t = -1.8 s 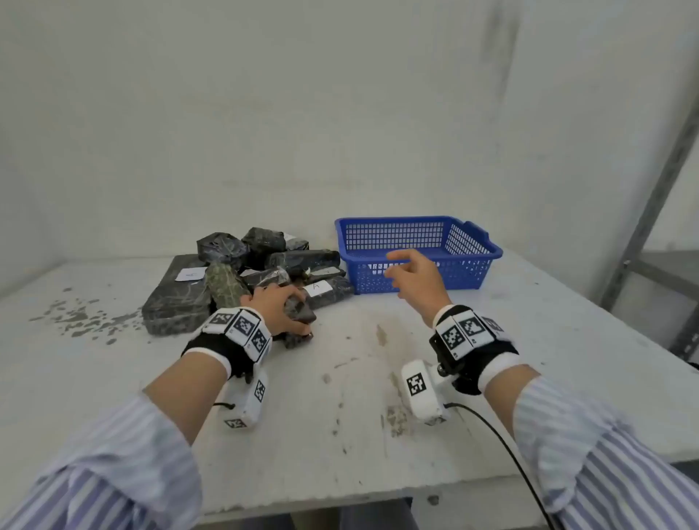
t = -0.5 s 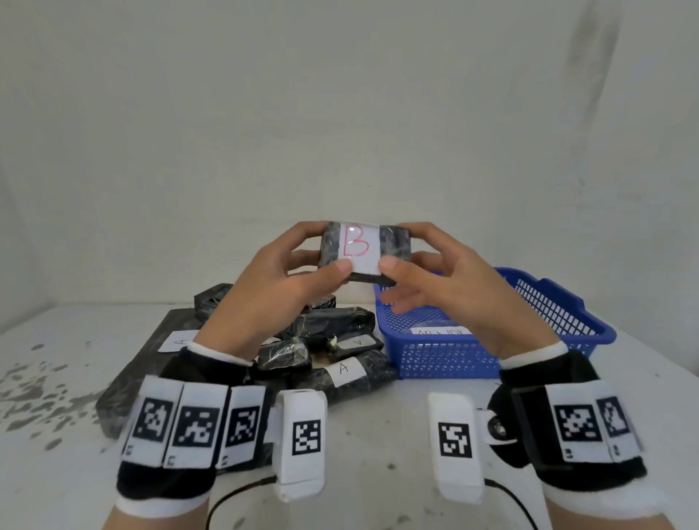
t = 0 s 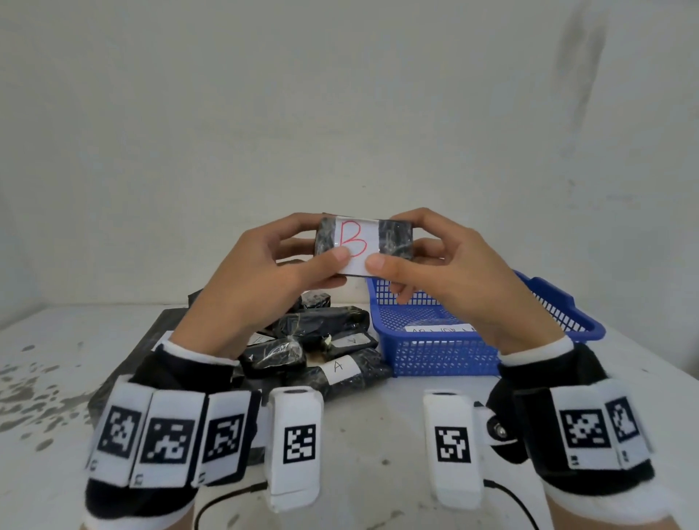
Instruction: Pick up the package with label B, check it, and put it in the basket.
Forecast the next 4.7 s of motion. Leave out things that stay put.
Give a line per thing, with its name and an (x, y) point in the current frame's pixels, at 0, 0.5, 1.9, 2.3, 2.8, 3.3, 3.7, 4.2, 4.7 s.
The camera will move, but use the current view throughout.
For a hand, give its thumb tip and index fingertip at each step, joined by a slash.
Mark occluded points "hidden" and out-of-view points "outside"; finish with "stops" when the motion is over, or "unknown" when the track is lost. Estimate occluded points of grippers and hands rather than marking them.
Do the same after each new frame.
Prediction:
small black wrapped package labeled B: (364, 245) (364, 248) (369, 251) (372, 257) (373, 260) (368, 240) (373, 240) (372, 251) (374, 243)
left hand: (352, 253)/(350, 229) (348, 230)/(348, 232) (351, 240)/(356, 225) (358, 260)/(363, 227) (361, 239)/(365, 232) (354, 230)/(346, 202) (359, 232)/(352, 223) (364, 224)/(354, 232) (370, 225)/(356, 222)
right hand: (370, 261)/(376, 233) (385, 228)/(376, 236) (383, 245)/(378, 223) (378, 251)/(384, 234) (379, 241)/(385, 236) (391, 228)/(390, 199) (386, 242)/(392, 207) (394, 223)/(377, 231) (386, 234)/(393, 215)

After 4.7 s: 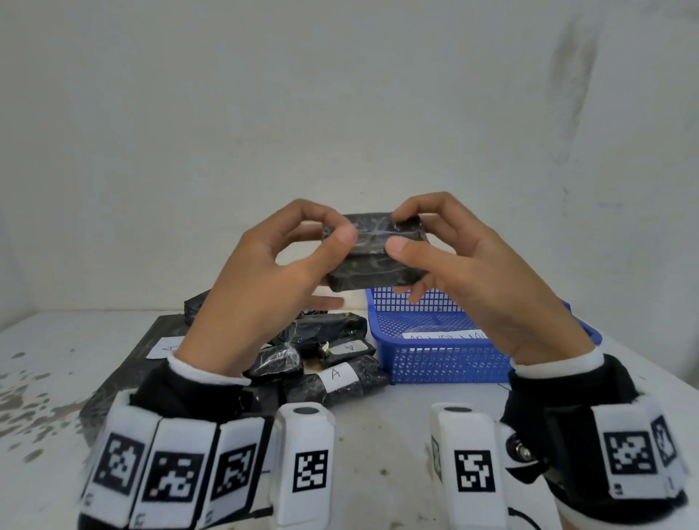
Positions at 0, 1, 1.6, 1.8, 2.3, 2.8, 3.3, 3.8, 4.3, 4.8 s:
small black wrapped package labeled B: (374, 250) (368, 250) (372, 249) (371, 237) (375, 240) (374, 247) (375, 252) (381, 241) (390, 253) (380, 254)
left hand: (371, 232)/(356, 229) (356, 219)/(360, 222) (361, 235)/(359, 206) (361, 232)/(351, 212) (386, 231)/(359, 233) (376, 209)/(359, 230) (361, 240)/(367, 227) (393, 235)/(355, 204) (382, 262)/(364, 216) (388, 233)/(374, 180)
right hand: (386, 241)/(392, 222) (394, 230)/(376, 230) (388, 234)/(387, 196) (386, 233)/(384, 202) (390, 238)/(383, 229) (388, 236)/(389, 238) (386, 248)/(375, 218) (395, 231)/(387, 226) (402, 222)/(384, 230) (390, 233)/(373, 217)

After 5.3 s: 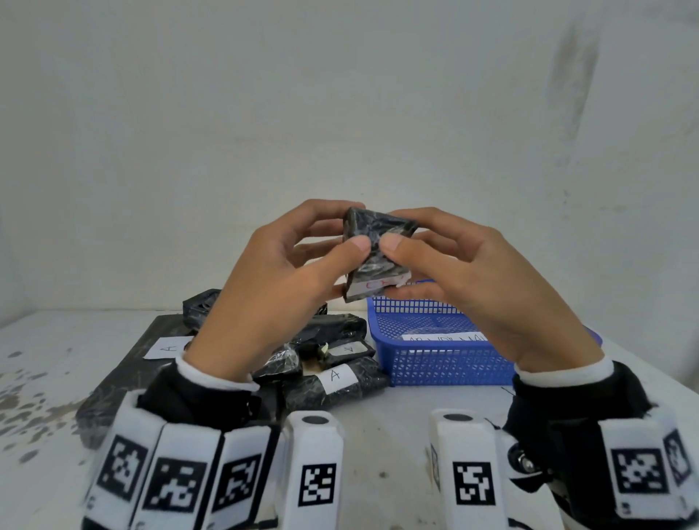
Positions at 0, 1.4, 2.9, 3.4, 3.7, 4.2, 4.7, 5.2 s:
small black wrapped package labeled B: (377, 252) (372, 246) (366, 258) (374, 255) (378, 258) (368, 245) (368, 256) (374, 269)
left hand: (367, 246)/(376, 219) (365, 246)/(361, 188) (352, 229)/(365, 222) (364, 239)/(366, 223) (366, 237)/(370, 229) (356, 234)/(351, 208) (359, 229)/(357, 212) (360, 225)/(357, 203)
right hand: (385, 241)/(373, 224) (379, 259)/(383, 192) (372, 241)/(364, 215) (379, 251)/(367, 232) (381, 249)/(371, 235) (369, 248)/(380, 191) (375, 250)/(372, 210) (383, 234)/(380, 212)

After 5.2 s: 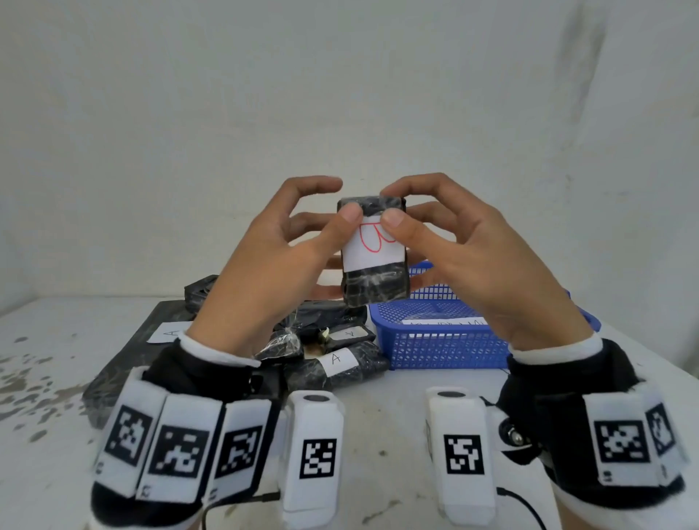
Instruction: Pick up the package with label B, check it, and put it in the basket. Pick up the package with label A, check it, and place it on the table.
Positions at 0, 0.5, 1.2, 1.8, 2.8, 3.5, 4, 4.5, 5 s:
small black wrapped package labeled B: (374, 250) (372, 233) (365, 221) (516, 294) (534, 345) hidden hidden hidden hidden
long black wrapped package labeled A: (339, 365) (339, 365) (339, 365) (339, 365) (339, 365) (332, 363) (319, 303) (337, 241) (360, 219)
left hand: (360, 205)/(356, 184) (359, 210)/(360, 184) (345, 199)/(337, 199) (419, 297)/(415, 295) (409, 318)/(411, 317) (343, 388)/(321, 349) (312, 335)/(312, 287) (308, 250)/(277, 213) (332, 234)/(302, 192)
right hand: (383, 215)/(380, 193) (377, 215)/(368, 201) (393, 247)/(397, 189) (532, 301)/(518, 281) (523, 323)/(511, 321) (445, 309)/(434, 309) (379, 278)/(387, 242) (384, 254)/(378, 209) (392, 234)/(406, 180)

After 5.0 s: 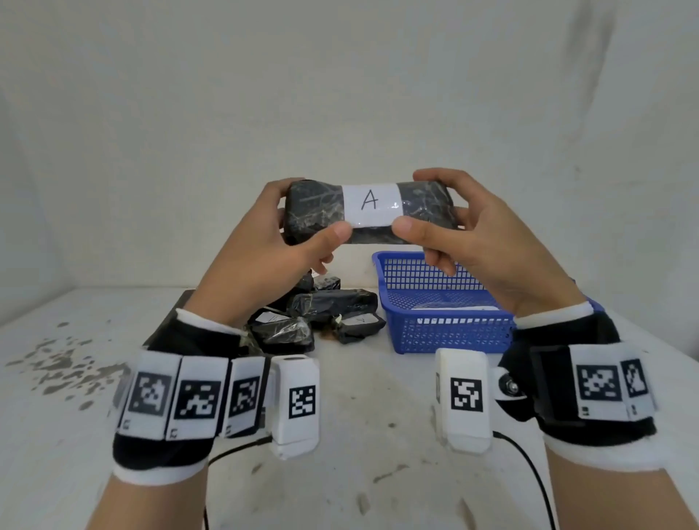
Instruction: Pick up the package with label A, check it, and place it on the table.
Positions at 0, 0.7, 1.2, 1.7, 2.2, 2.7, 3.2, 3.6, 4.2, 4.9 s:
left hand: (345, 222)/(318, 185) (330, 198)/(313, 170) (301, 183)/(316, 172) (322, 185)/(331, 193) (368, 210)/(323, 183) (357, 198)/(326, 189) (315, 174)/(322, 187) (310, 173)/(318, 186) (340, 186)/(322, 185) (330, 178)/(332, 193)
right hand: (398, 221)/(412, 173) (395, 211)/(413, 167) (431, 186)/(416, 174) (423, 182)/(421, 179) (388, 232)/(414, 167) (386, 199)/(418, 173) (425, 172)/(413, 177) (411, 180)/(399, 183) (384, 190)/(395, 185) (406, 176)/(396, 188)

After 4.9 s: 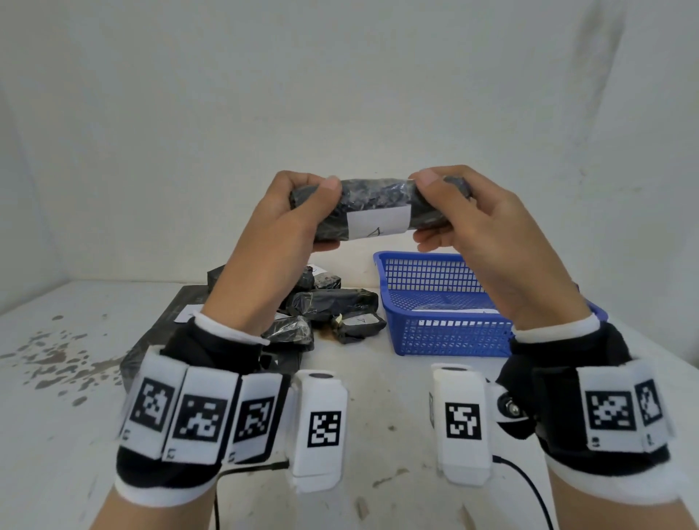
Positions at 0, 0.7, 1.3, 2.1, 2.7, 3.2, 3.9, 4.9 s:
long black wrapped package labeled A: (379, 208) (390, 203) (372, 194) (368, 191) (374, 194) (370, 195) (372, 206) (367, 201)
left hand: (337, 174)/(338, 190) (362, 200)/(339, 175) (356, 196)/(311, 142) (323, 179)/(308, 140) (355, 187)/(318, 167) (310, 158)/(315, 165) (340, 168)/(326, 185) (317, 165)/(316, 178)
right hand: (416, 173)/(405, 187) (401, 202)/(432, 148) (386, 196)/(434, 139) (419, 182)/(427, 146) (389, 193)/(433, 140) (432, 170)/(436, 142) (405, 171)/(418, 173) (426, 163)/(408, 177)

